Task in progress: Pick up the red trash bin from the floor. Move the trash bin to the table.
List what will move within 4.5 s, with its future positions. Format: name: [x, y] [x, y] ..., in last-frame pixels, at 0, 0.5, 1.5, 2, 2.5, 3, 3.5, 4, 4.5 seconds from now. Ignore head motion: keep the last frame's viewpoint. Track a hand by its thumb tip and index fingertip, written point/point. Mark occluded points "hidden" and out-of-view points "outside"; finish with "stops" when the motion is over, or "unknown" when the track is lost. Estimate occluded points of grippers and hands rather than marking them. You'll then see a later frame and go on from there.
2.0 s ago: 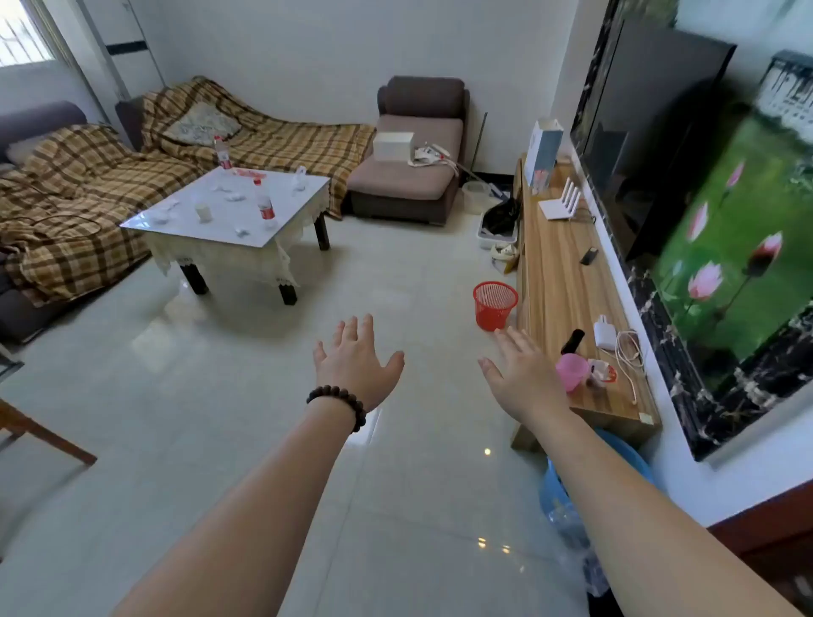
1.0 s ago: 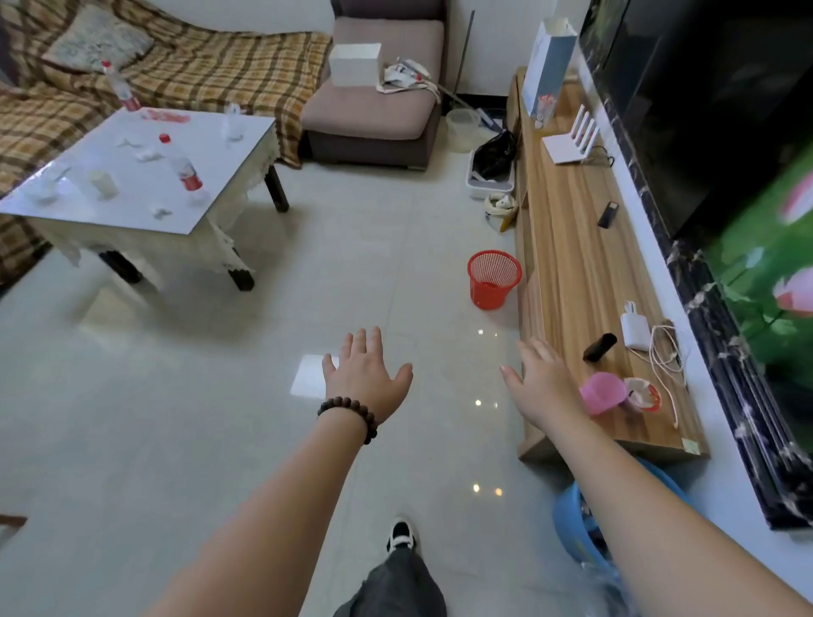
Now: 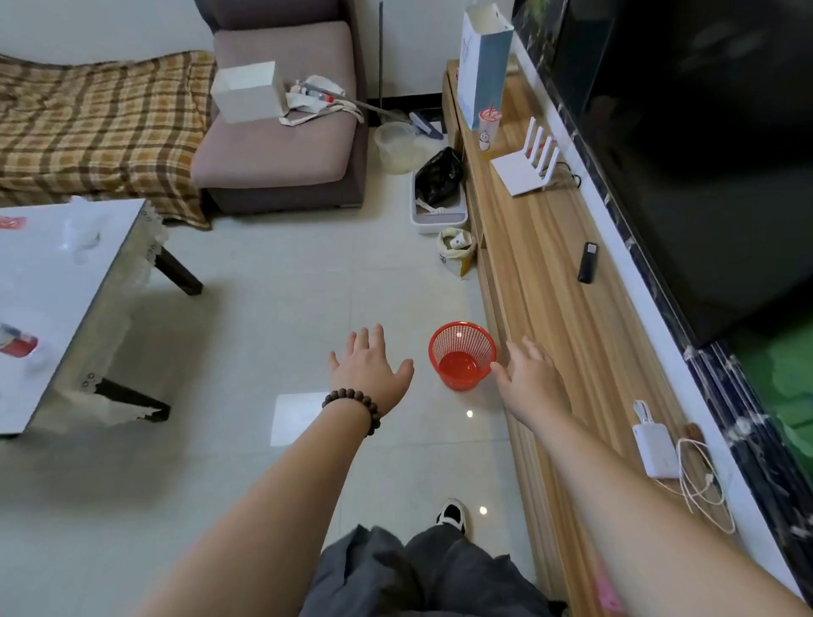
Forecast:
red mesh trash bin: [461, 355] [461, 355] [461, 360] [463, 342] [471, 241] [407, 199] [295, 192] [207, 188] [135, 203]
left hand: [405, 356]/[375, 322] [435, 277]/[415, 254] [442, 327]/[434, 316] [442, 303]/[436, 300] [424, 192]/[421, 187] [354, 168]/[350, 165] [243, 176]/[237, 172] [151, 173]/[144, 168] [84, 177]/[77, 177]
right hand: [496, 360]/[511, 337] [512, 304]/[528, 292] [475, 345]/[485, 346] [482, 329]/[489, 326] [510, 212]/[509, 205] [446, 154]/[442, 147] [311, 128]/[305, 130] [205, 121]/[199, 125] [127, 135]/[118, 141]

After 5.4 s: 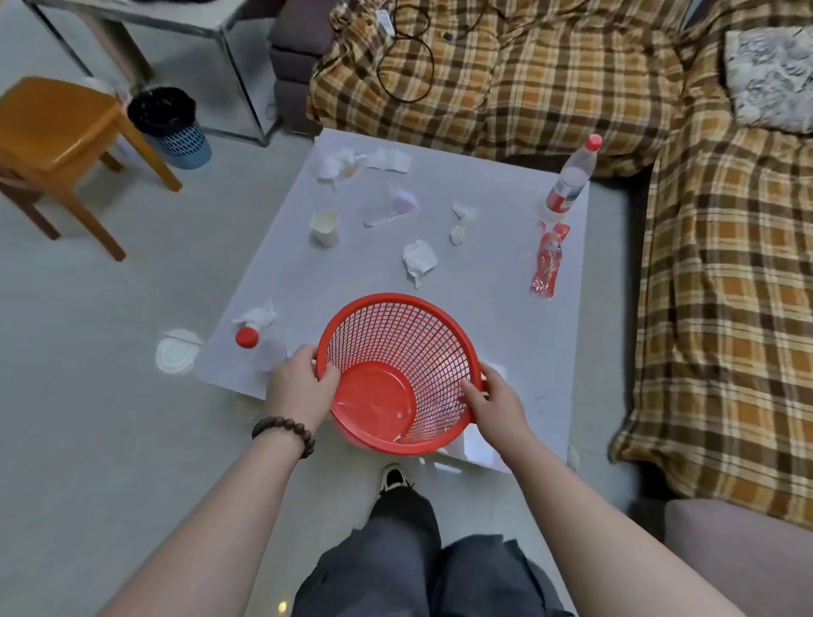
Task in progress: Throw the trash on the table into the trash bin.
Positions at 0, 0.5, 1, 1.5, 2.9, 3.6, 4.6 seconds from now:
red mesh trash bin: [398, 374] [390, 331] [407, 331] [448, 317] [23, 308] [79, 299] [56, 351]
crumpled clear plastic bag: [484, 398] [488, 398] [490, 317] [447, 334] [44, 326] [57, 319] [65, 351]
red-capped plastic bottle: [263, 351] [263, 351] [263, 351] [263, 351] [260, 359] [108, 312] [121, 365]
left hand: [333, 360]/[331, 370] [338, 323]/[336, 327] [353, 325]/[350, 334] [385, 314]/[383, 325] outside [0, 310]/outside outside
right hand: [466, 377]/[469, 359] [472, 402]/[479, 374] [506, 330]/[506, 312] [458, 328]/[459, 281] [238, 341]/[239, 327] [84, 265]/[98, 263] [249, 325]/[235, 309]

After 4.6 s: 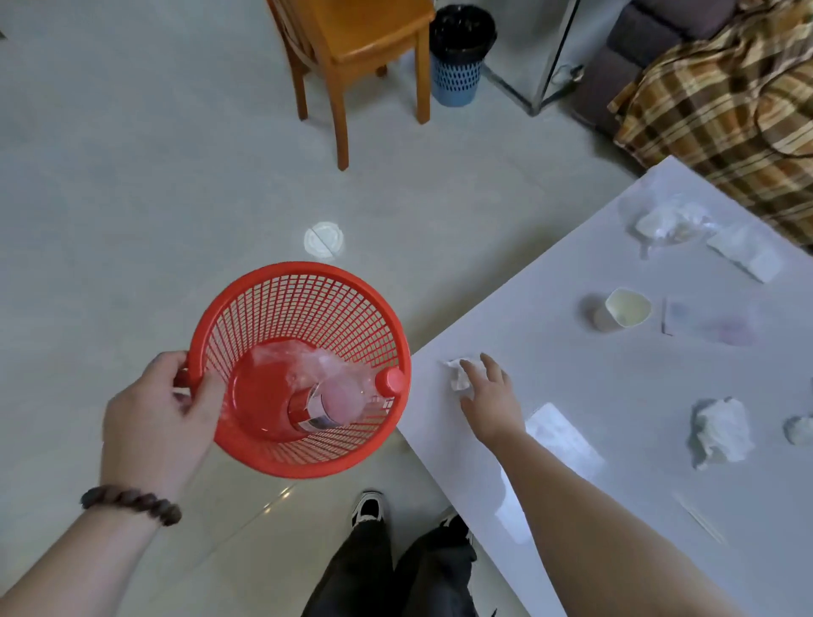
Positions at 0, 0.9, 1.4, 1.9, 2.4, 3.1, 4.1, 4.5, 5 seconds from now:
red mesh trash bin: [299, 369] [346, 403] [464, 458] outside outside outside outside outside outside
crumpled clear plastic bag: [305, 368] [327, 400] [449, 464] outside outside outside outside outside outside
red-capped plastic bottle: [340, 398] [364, 447] [452, 508] outside outside outside outside outside outside
small crumpled white tissue: [461, 373] [370, 348] [391, 402] [573, 598] outside outside outside outside outside
thin clear straw wrapper: [700, 519] [700, 519] [700, 519] [700, 519] [700, 519] [700, 519] [700, 519] [700, 519] [731, 540]
left hand: [217, 367]/[206, 368] [258, 379]/[246, 384] [371, 391]/[367, 390] [573, 591]/[569, 606] outside outside outside outside outside
right hand: [471, 393]/[463, 358] [389, 381]/[374, 357] [500, 498]/[544, 418] outside outside outside outside [746, 565]/[725, 518] [741, 538]/[722, 538]

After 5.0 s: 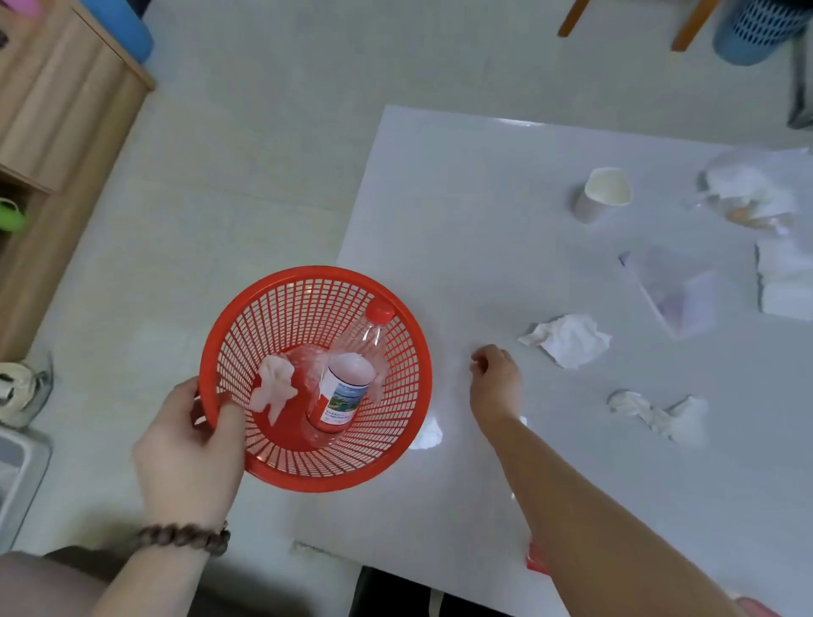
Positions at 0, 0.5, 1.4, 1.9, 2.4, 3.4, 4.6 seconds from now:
red mesh trash bin: [315, 379] [413, 376] [476, 439] [540, 495] [565, 501] [440, 373] [529, 405]
crumpled clear plastic bag: [314, 366] [388, 362] [477, 437] [523, 478] hidden hidden hidden
red-capped plastic bottle: [349, 375] [461, 338] [506, 459] [558, 515] [646, 470] [469, 377] [558, 419]
small crumpled white tissue: [273, 387] [348, 374] [436, 441] [482, 472] [505, 451] [408, 376] hidden
thin clear straw wrapper: [478, 363] [413, 383] [441, 482] [475, 529] [488, 530] [417, 406] hidden
red snack wrapper: [536, 560] [536, 560] [601, 566] [696, 498] [509, 457] [442, 358] [574, 396]
crumpled white tissue: [569, 340] [569, 340] [569, 340] [569, 340] [569, 340] [557, 345] [509, 408]
left hand: [230, 396]/[226, 380] [328, 374]/[321, 360] [398, 438]/[396, 412] [478, 476]/[450, 448] [485, 465]/[468, 442] [362, 370]/[360, 353] [444, 391]/[437, 381]
right hand: [485, 368]/[474, 359] [411, 380]/[406, 363] [596, 569]/[590, 537] [722, 545]/[715, 530] [506, 501]/[529, 426] [570, 362]/[560, 336] [651, 435]/[658, 401]

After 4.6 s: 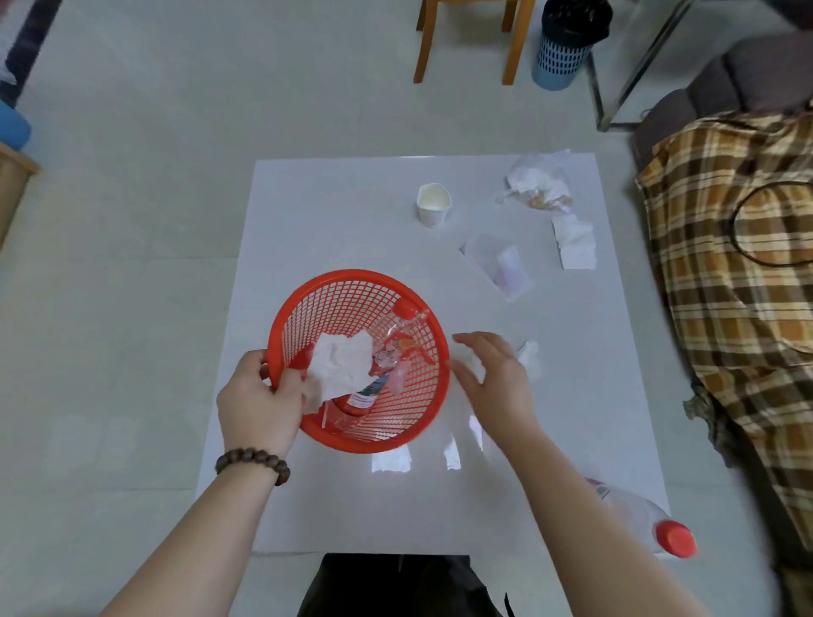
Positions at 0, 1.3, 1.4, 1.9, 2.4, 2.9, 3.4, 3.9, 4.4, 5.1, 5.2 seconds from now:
red mesh trash bin: [358, 360] [424, 440] [424, 443] [481, 476] [553, 518] [615, 557] [643, 487] outside outside [669, 255] [644, 264]
red-capped plastic bottle: [381, 365] [402, 476] [421, 477] [492, 499] [564, 544] [704, 513] [694, 501] outside outside [674, 229] [646, 234]
red snack wrapper: [400, 350] [440, 434] [444, 442] [488, 487] [553, 530] outside [633, 561] outside outside [700, 278] [679, 280]
crumpled white tissue: [340, 364] [383, 399] [393, 403] [489, 446] [561, 478] [572, 496] [623, 448] hidden hidden hidden hidden
twisted white tissue: [518, 360] [387, 427] [392, 435] [461, 464] [531, 511] hidden hidden hidden hidden hidden hidden
red-capped plastic bottle: [639, 518] [639, 518] [639, 518] [622, 522] outside [543, 525] [604, 471] outside outside [625, 266] [605, 278]
left hand: [289, 362]/[284, 357] [347, 404]/[341, 397] [351, 408]/[347, 399] [408, 449]/[401, 444] [472, 491]/[463, 479] [505, 496]/[520, 499] [549, 448]/[553, 456] outside outside [634, 314]/[612, 310] [621, 334]/[605, 326]
right hand: [450, 362]/[454, 338] [419, 417]/[413, 373] [467, 437]/[469, 390] [645, 528]/[644, 502] outside [578, 517]/[609, 446] [735, 542]/[776, 491] outside outside [712, 201]/[679, 165] [675, 204]/[638, 174]

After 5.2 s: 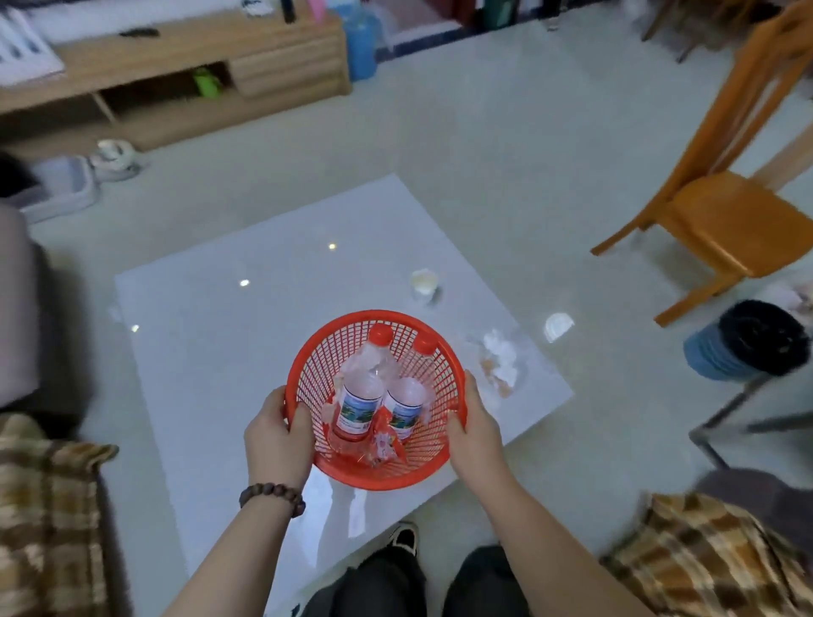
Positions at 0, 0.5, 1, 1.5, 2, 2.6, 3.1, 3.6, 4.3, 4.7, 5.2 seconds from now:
red mesh trash bin: [376, 399] [356, 449] [366, 487] [393, 432] [390, 406] [382, 418] [392, 393] [344, 437] [344, 429] [369, 383] [378, 373]
red-capped plastic bottle: [408, 393] [376, 427] [385, 456] [421, 423] [403, 361] [394, 373] [396, 344] [358, 396] [358, 397] [376, 335] [386, 322]
red snack wrapper: [384, 440] [385, 477] [402, 500] [431, 455] [426, 431] [419, 442] hidden hidden hidden hidden hidden
red-capped plastic bottle: [363, 388] [337, 450] [350, 488] [378, 439] [364, 387] [354, 399] [355, 373] [310, 416] [309, 411] [331, 357] [344, 350]
flat white napkin: [463, 415] [463, 415] [459, 422] [399, 391] [393, 415] [384, 427] [378, 434] [362, 484] [359, 478] hidden hidden
clear bag of tissues and scraps: [499, 360] [499, 360] [499, 360] [499, 360] [496, 362] [474, 366] [373, 419] [337, 465] [340, 460] [367, 447] [378, 435]
clear plastic box: [411, 356] [411, 356] [411, 356] [411, 356] [411, 356] [411, 356] [411, 356] [405, 367] [366, 338] [330, 410] [343, 406]
left hand: [297, 398]/[303, 389] [296, 502]/[297, 492] [316, 542]/[317, 536] [346, 465]/[332, 470] [347, 436]/[333, 445] [340, 450]/[325, 458] [342, 436]/[338, 433] [299, 490]/[284, 494] [292, 485]/[288, 481] [314, 435]/[310, 429] [326, 421]/[321, 420]
right hand: [452, 407]/[459, 364] [434, 390]/[427, 367] [474, 419]/[454, 412] [410, 384]/[400, 383] [482, 333]/[477, 317] [489, 341]/[478, 337] [395, 391]/[368, 379] [412, 346]/[391, 325] [392, 344]/[394, 321] [363, 405]/[338, 366] [371, 388]/[351, 346]

